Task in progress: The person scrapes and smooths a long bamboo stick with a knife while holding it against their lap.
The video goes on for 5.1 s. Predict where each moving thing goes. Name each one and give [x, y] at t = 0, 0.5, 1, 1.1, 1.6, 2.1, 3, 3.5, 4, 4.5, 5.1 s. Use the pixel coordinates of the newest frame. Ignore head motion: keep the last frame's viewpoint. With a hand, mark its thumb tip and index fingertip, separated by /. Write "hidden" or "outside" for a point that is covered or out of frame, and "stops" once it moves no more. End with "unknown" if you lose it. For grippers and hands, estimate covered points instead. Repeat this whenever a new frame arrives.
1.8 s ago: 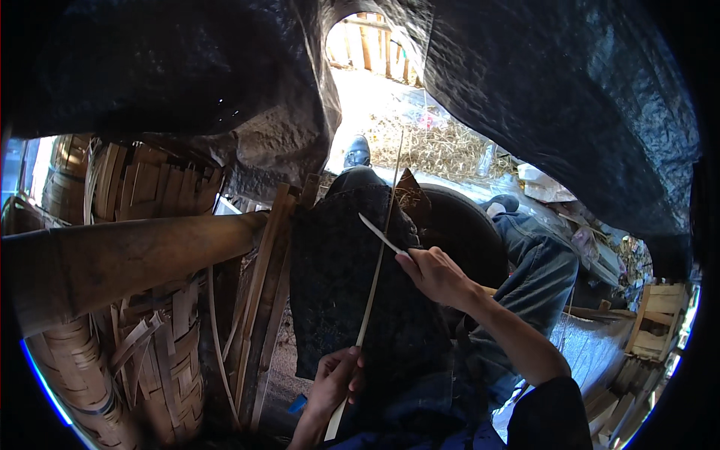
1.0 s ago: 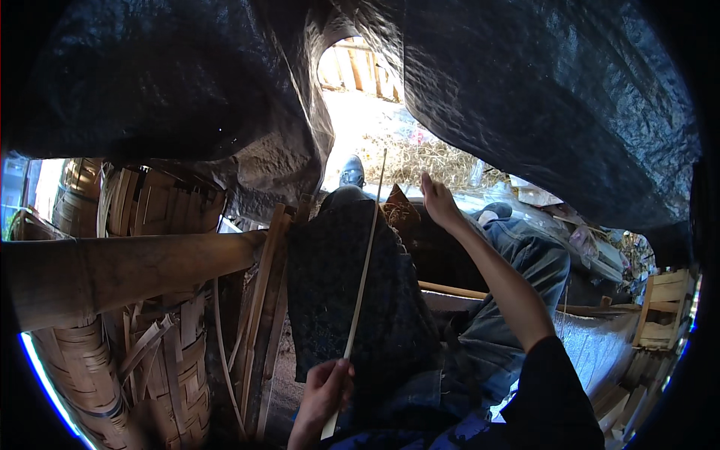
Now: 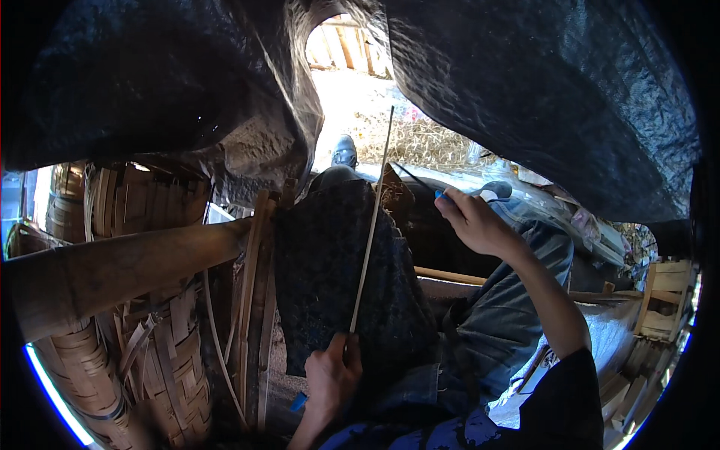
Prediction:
long thin bamboo stick: [368, 250] [371, 246] [375, 249] [371, 248] [381, 247] [378, 242] [358, 267] [357, 272] [353, 276] [347, 279] [364, 283]
knife with blue handle: [433, 192] [412, 132] [410, 183] [400, 197] [421, 185] [414, 253] [396, 263] [384, 291] [378, 292] [368, 283] [385, 247]
left hand: [354, 339]/[350, 343] [359, 340]/[354, 346] [362, 337]/[357, 343] [360, 338]/[355, 345] [366, 336]/[360, 342] [363, 335]/[358, 341] [342, 324]/[348, 343] [341, 324]/[352, 342] [338, 328]/[351, 345] [331, 331]/[346, 349] [345, 336]/[356, 356]
right hand: [440, 199]/[447, 208] [415, 131]/[425, 140] [417, 174]/[421, 184] [401, 187]/[419, 199] [423, 182]/[434, 195] [417, 247]/[434, 255] [409, 271]/[419, 271] [389, 299]/[406, 300] [380, 301]/[402, 306] [370, 290]/[393, 298] [389, 254]/[404, 266]

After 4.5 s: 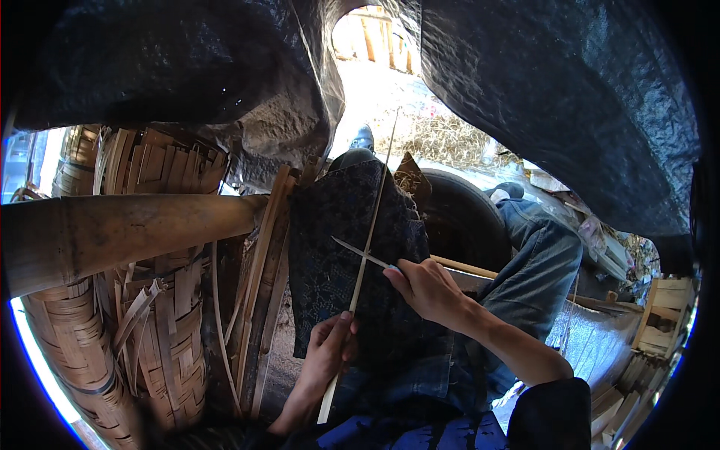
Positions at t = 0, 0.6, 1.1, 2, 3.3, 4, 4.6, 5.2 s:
long thin bamboo stick: [364, 259] [380, 265] [378, 263] [366, 280] [386, 239] [387, 241] [388, 239] [386, 235]
knife with blue handle: [385, 265] [403, 232] [401, 252] [410, 167] [398, 263] [398, 259] [406, 253] [402, 228]
left hand: [344, 312]/[357, 331] [357, 318]/[367, 340] [356, 315]/[367, 337] [328, 373]/[335, 389] [372, 315]/[366, 324] [376, 312]/[368, 323] [372, 318]/[366, 325] [365, 319]/[361, 326]
right hand: [386, 273]/[407, 283] [406, 238]/[420, 253] [402, 264]/[416, 278] [405, 156]/[413, 181] [400, 269]/[418, 283] [398, 269]/[418, 280] [407, 258]/[424, 276] [410, 232]/[422, 252]

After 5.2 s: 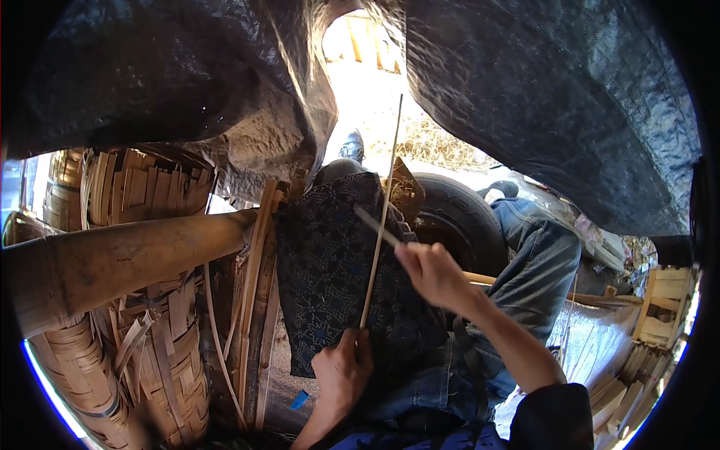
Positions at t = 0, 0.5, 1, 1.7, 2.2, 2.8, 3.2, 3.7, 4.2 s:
long thin bamboo stick: [378, 247] [356, 268] [365, 274] [360, 280] [365, 258] [359, 266] [363, 272] [365, 263] [366, 276]
knife with blue handle: [394, 240] [381, 282] [387, 272] [391, 179] [421, 215] [386, 268] [404, 214] [391, 247] [403, 188]
left hand: [361, 333]/[357, 340] [336, 350]/[356, 366] [354, 356]/[361, 366] [337, 382]/[347, 388] [335, 342]/[360, 360] [342, 345]/[361, 361] [343, 357]/[360, 371] [346, 356]/[356, 375] [345, 378]/[354, 386]
right hand: [402, 244]/[415, 263] [385, 291]/[407, 302] [390, 284]/[415, 297] [391, 181]/[407, 202] [422, 218]/[430, 234] [386, 276]/[413, 280] [404, 221]/[421, 231] [391, 254]/[418, 267] [405, 192]/[413, 211]

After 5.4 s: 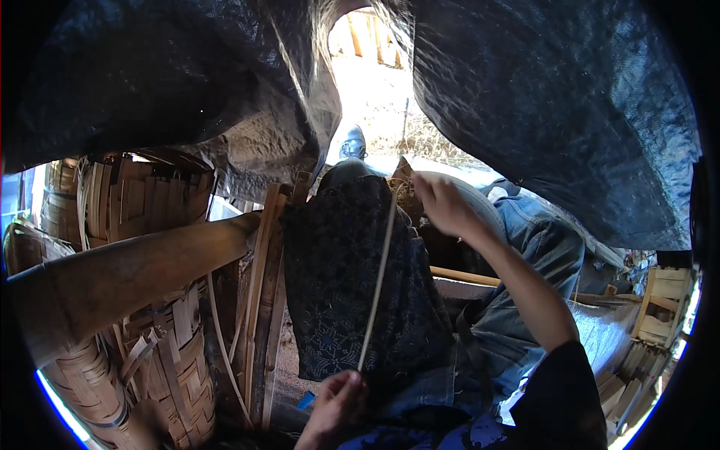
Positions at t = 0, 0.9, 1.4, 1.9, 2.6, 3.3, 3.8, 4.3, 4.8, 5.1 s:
long thin bamboo stick: [381, 272] [378, 272] [375, 274] [372, 277] [375, 266] [371, 269] [369, 275] [368, 286] [364, 291] [365, 291]
knife with blue handle: [412, 174] [400, 259] [402, 242] [397, 190] [415, 265] [396, 264] [393, 270] [384, 226] [396, 215] [396, 231]
left hand: [355, 371]/[363, 389] [363, 364]/[371, 377] [361, 365]/[368, 379] [358, 371]/[365, 388] [345, 333]/[368, 352] [345, 343]/[357, 364] [343, 350]/[356, 375] [337, 369]/[347, 395] [331, 382]/[340, 401] [324, 386]/[334, 402]
right hand: [414, 174]/[421, 195] [398, 269]/[423, 273] [403, 250]/[425, 258] [400, 196]/[419, 211] [424, 274]/[430, 283] [399, 270]/[421, 279] [392, 280]/[416, 285] [389, 235]/[409, 245] [398, 223]/[415, 235] [397, 237]/[415, 251]

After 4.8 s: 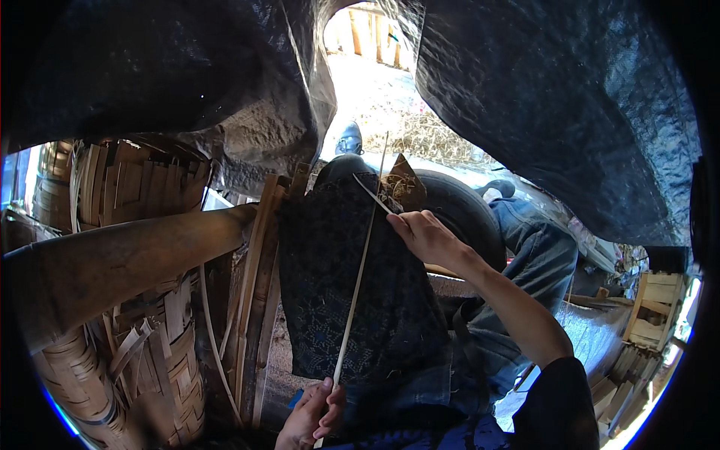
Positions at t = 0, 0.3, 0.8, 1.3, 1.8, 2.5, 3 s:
long thin bamboo stick: [357, 287] [357, 288] [351, 294] [352, 282] [359, 261] [349, 296] [345, 290]
knife with blue handle: [388, 211] [388, 227] [369, 179] [421, 194] [381, 274] [370, 214] [423, 156]
left hand: [325, 380]/[334, 400] [317, 385]/[327, 401] [319, 408]/[324, 421] [325, 383]/[334, 400] [339, 331]/[349, 351] [327, 386]/[331, 408] [309, 394]/[315, 413]
right hand: [391, 219]/[407, 232] [390, 233]/[407, 247] [373, 181]/[382, 197] [424, 191]/[431, 217] [382, 281]/[403, 287] [375, 218]/[395, 234] [422, 143]/[421, 163]

